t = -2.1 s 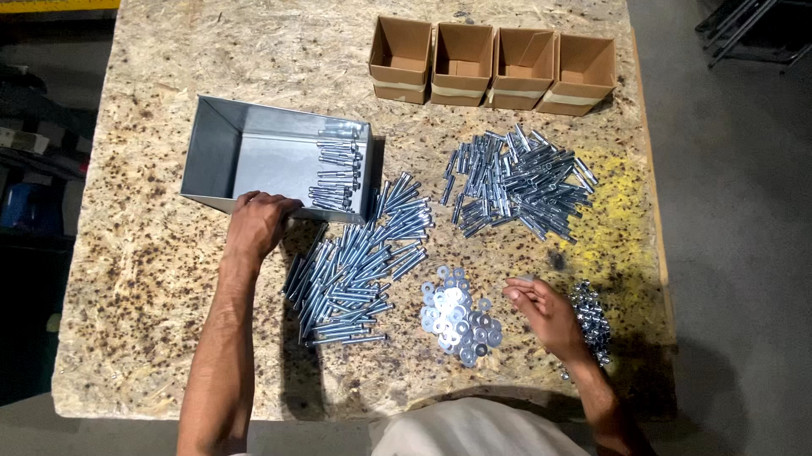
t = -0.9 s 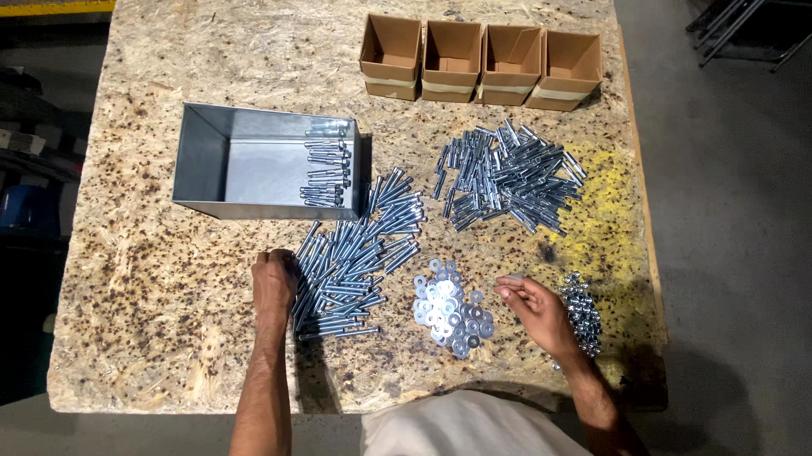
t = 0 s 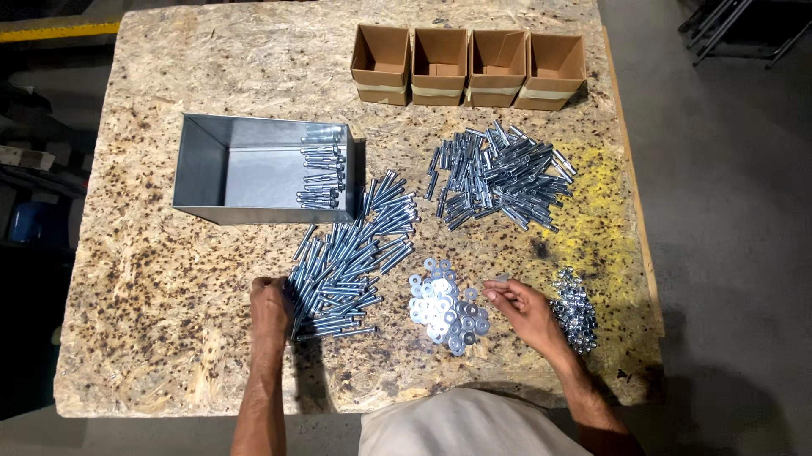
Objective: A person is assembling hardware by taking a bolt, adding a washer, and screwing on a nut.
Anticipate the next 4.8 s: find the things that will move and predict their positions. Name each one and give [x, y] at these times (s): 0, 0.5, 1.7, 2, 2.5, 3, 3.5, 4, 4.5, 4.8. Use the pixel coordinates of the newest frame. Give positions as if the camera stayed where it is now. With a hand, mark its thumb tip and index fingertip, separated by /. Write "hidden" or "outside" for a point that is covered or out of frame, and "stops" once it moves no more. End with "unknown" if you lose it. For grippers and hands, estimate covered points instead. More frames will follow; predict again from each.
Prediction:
long steel bolt: hidden [280, 287] [457, 272] [455, 272] [450, 273] [446, 278] [450, 281] [459, 287] [464, 286] [440, 281]
metal sleeve tube: hidden hidden hidden [531, 232] [508, 250] [489, 273] [486, 277] [474, 286] [472, 286] [447, 280]
left hand: [285, 295]/[292, 284] [283, 293]/[279, 282] [462, 274]/[463, 266] [459, 275]/[459, 267] [451, 274]/[456, 266] [453, 290]/[460, 278] [450, 291]/[457, 282] [461, 299]/[464, 286] [450, 286]/[457, 277] [421, 284]/[431, 276]
right hand: [492, 294]/[486, 286] [490, 292]/[485, 286] [497, 278]/[490, 272] [524, 237]/[527, 226] [515, 259]/[517, 255] [509, 276]/[506, 282] [507, 281]/[501, 277] [493, 293]/[487, 290] [480, 297]/[481, 275] [471, 299]/[471, 291]

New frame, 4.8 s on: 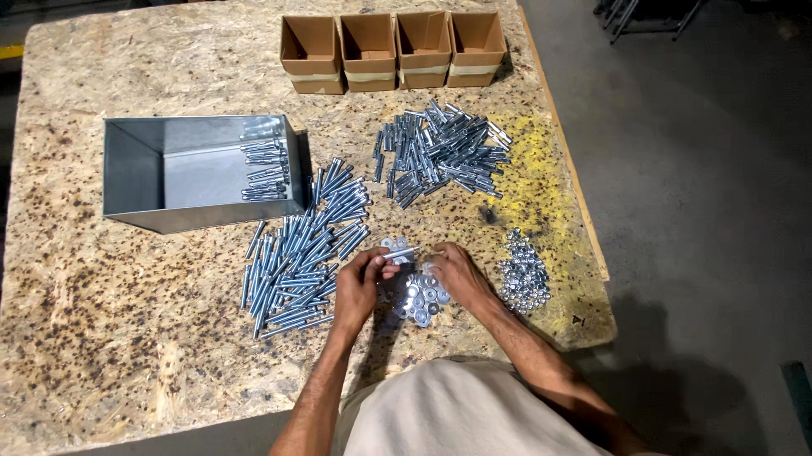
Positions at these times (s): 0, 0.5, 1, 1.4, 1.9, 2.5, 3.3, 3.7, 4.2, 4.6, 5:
long steel bolt: [395, 255] [401, 252] [410, 251] [403, 252] [407, 259] [427, 259] [429, 261] [428, 264] [427, 265] [250, 145] [255, 156]
metal sleeve tube: [401, 253] [407, 249] [415, 248] [408, 250] [412, 258] [431, 258] [435, 260] [433, 261] [430, 265] [254, 145] [259, 156]
flat steel washer: [429, 265] [423, 241] [429, 243] [421, 245] [424, 252] [445, 254] [449, 257] [449, 257] [444, 261] hidden hidden
small hex nut: hidden hidden hidden hidden [482, 241] [453, 252] [453, 256] [454, 255] [447, 259] [275, 142] hidden
left hand: [376, 260]/[385, 251] [385, 261]/[393, 249] [391, 258]/[401, 246] [387, 257]/[394, 246] [391, 264]/[399, 253] [405, 267]/[413, 255] [408, 268]/[416, 256] [411, 275]/[415, 259] [403, 282]/[417, 263] [240, 158]/[248, 159] [236, 170]/[234, 164]
right hand: [429, 271]/[429, 265] [428, 252]/[431, 241] [433, 252]/[442, 226] [504, 245]/[502, 238] [483, 248]/[487, 241] [463, 259]/[460, 245] [473, 244]/[475, 284] [460, 266]/[457, 250] [452, 264]/[449, 252] [465, 254]/[460, 244] [465, 248]/[458, 243]

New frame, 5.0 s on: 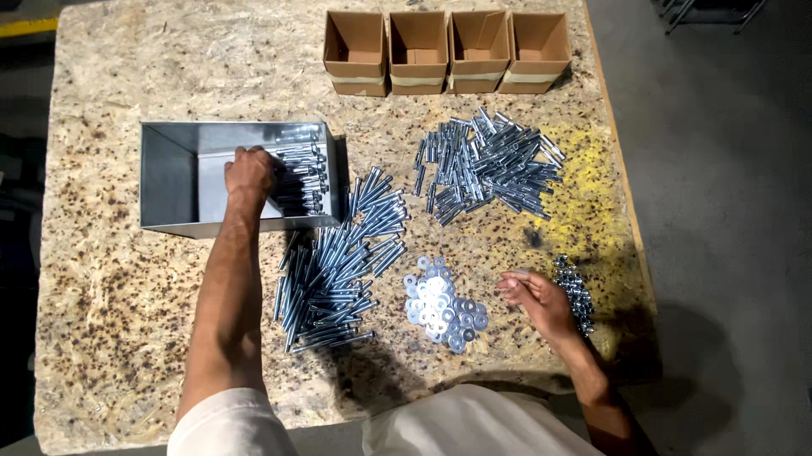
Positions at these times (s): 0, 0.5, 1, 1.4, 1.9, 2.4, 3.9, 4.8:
long steel bolt: hidden hidden hidden hidden [402, 250] [438, 267] [429, 297] [436, 297]
metal sleeve tube: hidden hidden hidden hidden [477, 201] [476, 266] [436, 294] [442, 295]
flat steel washer: hidden hidden hidden hidden hidden hidden [472, 289] [455, 289]
left hand: [270, 169]/[267, 162] [277, 154]/[277, 157] [383, 177]/[382, 173] [375, 188]/[379, 177] [390, 252]/[377, 238] [418, 272]/[411, 257] [414, 307]/[412, 292] [424, 304]/[424, 290]
right hand: [511, 281]/[503, 273] [508, 276]/[500, 268] [509, 289]/[502, 282] [488, 207]/[492, 193] [486, 218]/[481, 204] [497, 277]/[492, 275] [473, 293]/[472, 285] [543, 275]/[544, 273]

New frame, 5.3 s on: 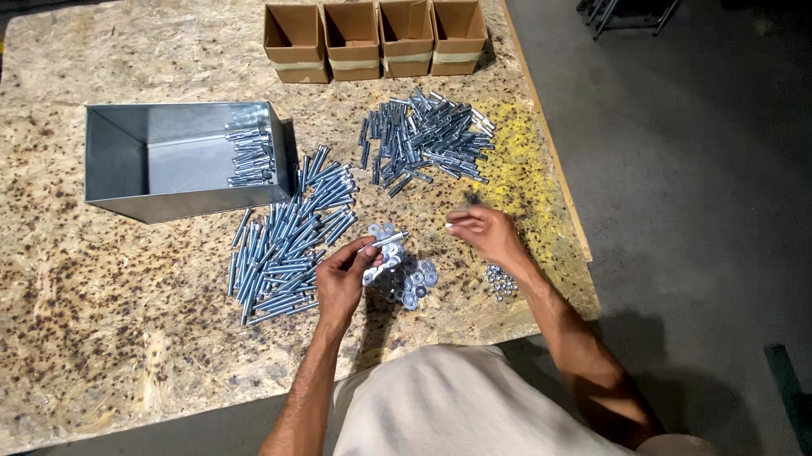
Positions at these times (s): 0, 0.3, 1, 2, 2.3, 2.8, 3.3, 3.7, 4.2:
long steel bolt: [384, 242] [396, 239] [397, 236] [401, 237] [411, 234] [201, 124] [246, 137] hidden hidden
metal sleeve tube: [390, 239] [400, 238] [403, 235] [407, 236] [416, 231] [204, 120] [250, 137] hidden hidden
flat steel washer: [402, 236] [414, 234] [417, 231] [420, 232] [429, 226] [215, 109] hidden hidden hidden
small hex nut: [449, 225] [420, 233] [422, 230] [424, 231] [433, 224] [217, 106] hidden hidden hidden
left hand: [371, 247]/[370, 236] [380, 246]/[378, 235] [385, 246]/[384, 232] [386, 246]/[383, 231] [402, 252]/[402, 238] [196, 144]/[195, 134] [226, 146]/[226, 146] [220, 128]/[215, 112] [347, 224]/[352, 212]
right hand: [452, 232]/[452, 219] [426, 244]/[421, 228] [428, 237]/[424, 224] [429, 235]/[426, 225] [439, 228]/[437, 220] [452, 231]/[448, 222] [499, 212]/[469, 210] [499, 221]/[451, 243] [435, 283]/[427, 283]

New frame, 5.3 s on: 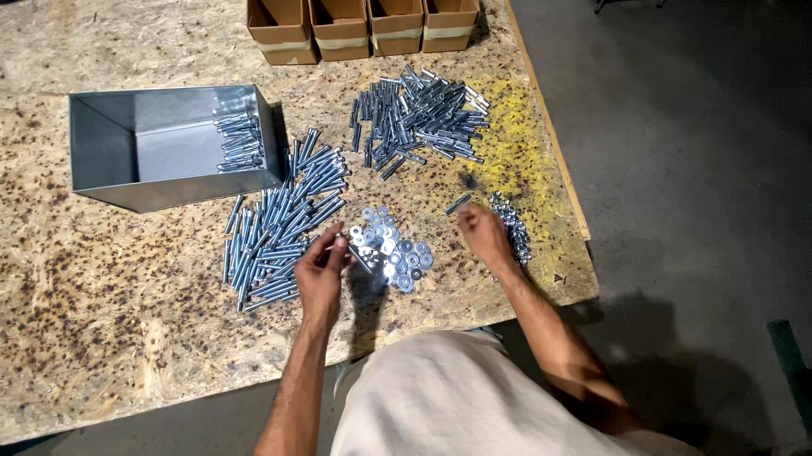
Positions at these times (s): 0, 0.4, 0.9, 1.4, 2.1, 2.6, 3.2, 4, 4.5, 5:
metal sleeve tube: [458, 203] [458, 208] [431, 213] [423, 220] [401, 219] [378, 226] [380, 226] [386, 226] [386, 233] [394, 227]
long steel bolt: [357, 255] [361, 252] [367, 224] [371, 223] [392, 222] [372, 229] [374, 229] [380, 227] [381, 234] [388, 230]
left hand: [344, 241]/[339, 226] [345, 239]/[342, 225] [345, 227]/[337, 212] [349, 226]/[341, 214] [379, 228]/[373, 218] [353, 239]/[347, 231] [358, 237]/[352, 229] [363, 233]/[359, 224] [361, 243]/[356, 234] [368, 238]/[362, 229]
right hand: [457, 222]/[452, 212] [460, 213]/[458, 201] [433, 224]/[434, 207] [422, 230]/[421, 214] [417, 222]/[415, 184] [460, 240]/[453, 234] [412, 229]/[416, 222] [452, 193]/[456, 162] [487, 234]/[486, 234] [433, 226]/[432, 208]

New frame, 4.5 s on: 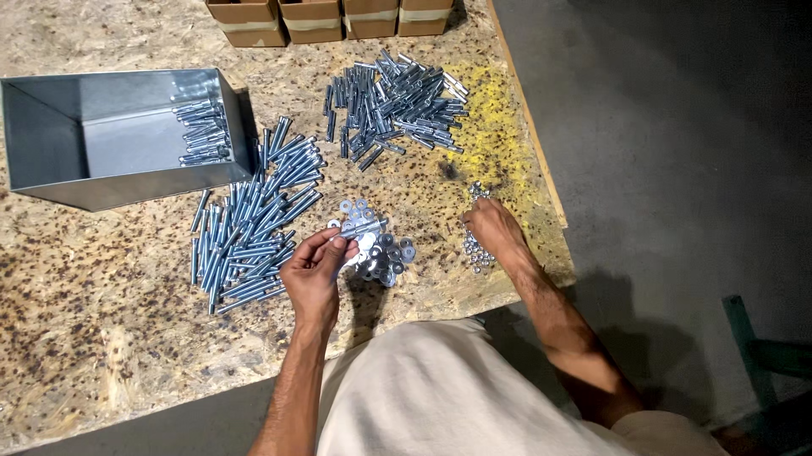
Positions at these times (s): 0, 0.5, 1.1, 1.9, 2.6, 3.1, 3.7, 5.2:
metal sleeve tube: [367, 228] [375, 223] [383, 222] [387, 220] [385, 219] [177, 136] hidden hidden
long steel bolt: [362, 229] [369, 225] [375, 225] [378, 222] [380, 221] [172, 136] hidden hidden
flat steel washer: [381, 223] [389, 219] [399, 217] [402, 217] [397, 214] hidden hidden hidden
left hand: [341, 240]/[335, 230] [348, 235]/[342, 224] [358, 236]/[349, 224] [360, 233]/[351, 221] [356, 240]/[364, 225] [153, 139]/[127, 128] [173, 144]/[175, 128] [309, 206]/[311, 198]
right hand: [467, 225]/[467, 224] [415, 220]/[414, 202] [410, 221]/[408, 210] [411, 223]/[410, 213] [410, 217]/[405, 204] [439, 202]/[429, 195] [463, 179]/[433, 185] [454, 232]/[444, 255]

